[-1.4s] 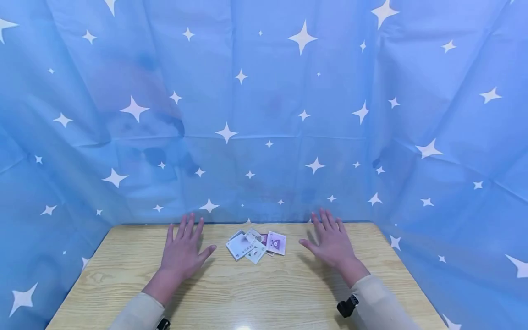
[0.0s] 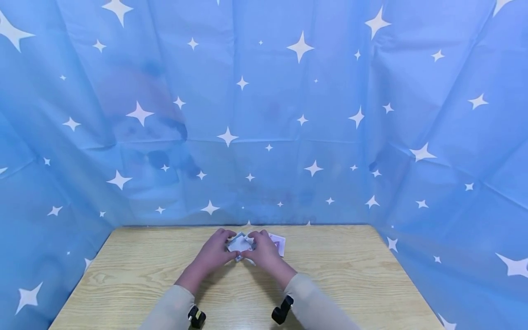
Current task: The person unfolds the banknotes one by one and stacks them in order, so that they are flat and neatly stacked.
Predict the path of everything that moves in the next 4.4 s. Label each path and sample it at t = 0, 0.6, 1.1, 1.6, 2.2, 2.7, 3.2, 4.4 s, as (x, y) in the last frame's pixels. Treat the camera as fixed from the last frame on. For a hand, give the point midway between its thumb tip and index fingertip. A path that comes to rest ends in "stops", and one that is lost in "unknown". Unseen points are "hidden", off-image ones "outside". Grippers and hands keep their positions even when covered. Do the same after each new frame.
right hand: (250, 245) (250, 251) (250, 249) (251, 244) (253, 241) (255, 244) (255, 247) (262, 245)

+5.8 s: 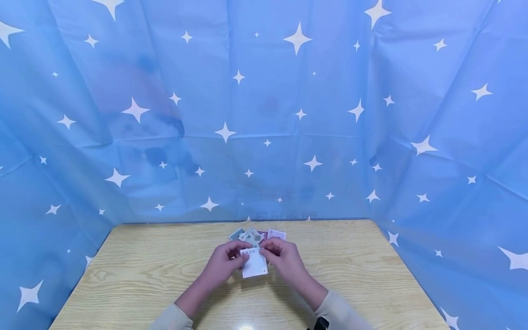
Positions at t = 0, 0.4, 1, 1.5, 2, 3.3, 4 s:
pale blue 10 banknote: (254, 262) (254, 260) (256, 259) (256, 261) (258, 261) (255, 268) (262, 281)
left hand: (257, 253) (257, 252) (257, 251) (259, 253) (258, 254) (255, 257) (257, 271)
right hand: (265, 251) (266, 249) (269, 248) (270, 249) (271, 249) (282, 256) (285, 267)

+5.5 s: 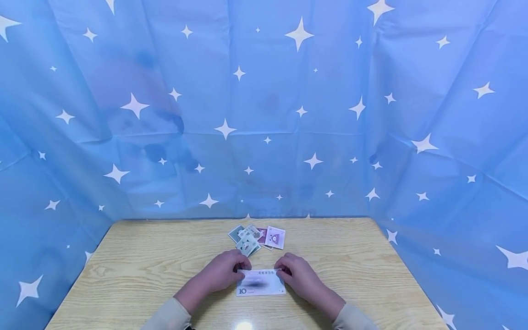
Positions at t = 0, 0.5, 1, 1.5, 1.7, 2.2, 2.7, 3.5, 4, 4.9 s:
left hand: (253, 274) (252, 275) (253, 275) (255, 265) (260, 257) (274, 235) (280, 236) (280, 239) (280, 238) (281, 228)
right hand: (282, 272) (283, 271) (282, 271) (285, 262) (288, 253) (290, 239) (285, 236) (284, 240) (285, 235) (287, 229)

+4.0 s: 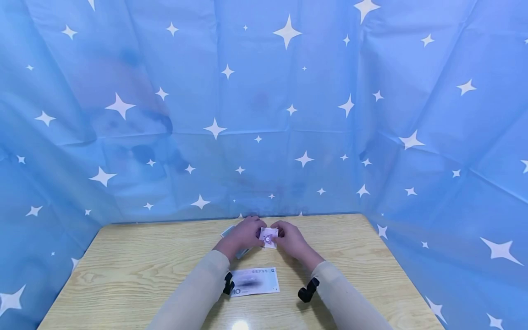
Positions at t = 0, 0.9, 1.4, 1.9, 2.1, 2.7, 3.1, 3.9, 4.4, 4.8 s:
purple 5 banknote: (269, 237) (269, 233) (266, 236) (263, 242) (261, 246) (255, 249) (252, 245) (253, 255) stops
left hand: (273, 237) (273, 227) (267, 233) (263, 237) (263, 239) (258, 241) (256, 240) (257, 248) stops
right hand: (278, 234) (280, 228) (277, 232) (275, 237) (273, 239) (269, 243) (268, 242) (265, 247) stops

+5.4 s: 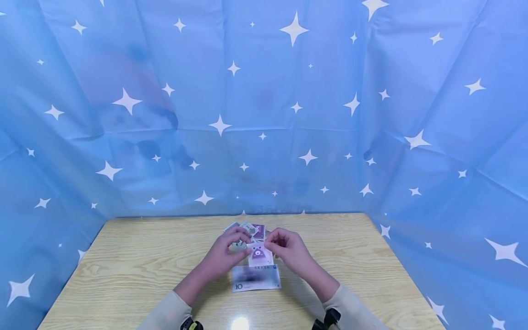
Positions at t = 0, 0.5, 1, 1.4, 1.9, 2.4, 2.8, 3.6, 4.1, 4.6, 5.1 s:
purple 5 banknote: (260, 253) (251, 257) (254, 255) (256, 263) (257, 273) stops
left hand: (259, 249) (258, 249) (252, 247) (252, 255) (253, 262) (253, 268) (253, 270) (252, 268) (252, 268) (252, 267) (247, 257)
right hand: (272, 245) (274, 245) (278, 245) (279, 251) (278, 261) (277, 266) (277, 267) (277, 269) (276, 267) (276, 266) (277, 259)

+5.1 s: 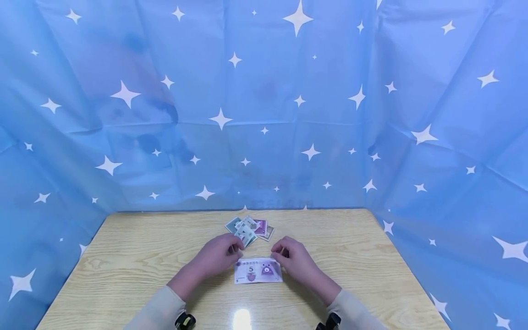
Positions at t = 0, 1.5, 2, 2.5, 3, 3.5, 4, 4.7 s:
left hand: (248, 253) (247, 236) (247, 239) (247, 240) (248, 238) (248, 233) (249, 231) (255, 238)
right hand: (279, 255) (250, 230) (250, 235) (250, 235) (250, 235) (253, 233) (254, 229) (266, 238)

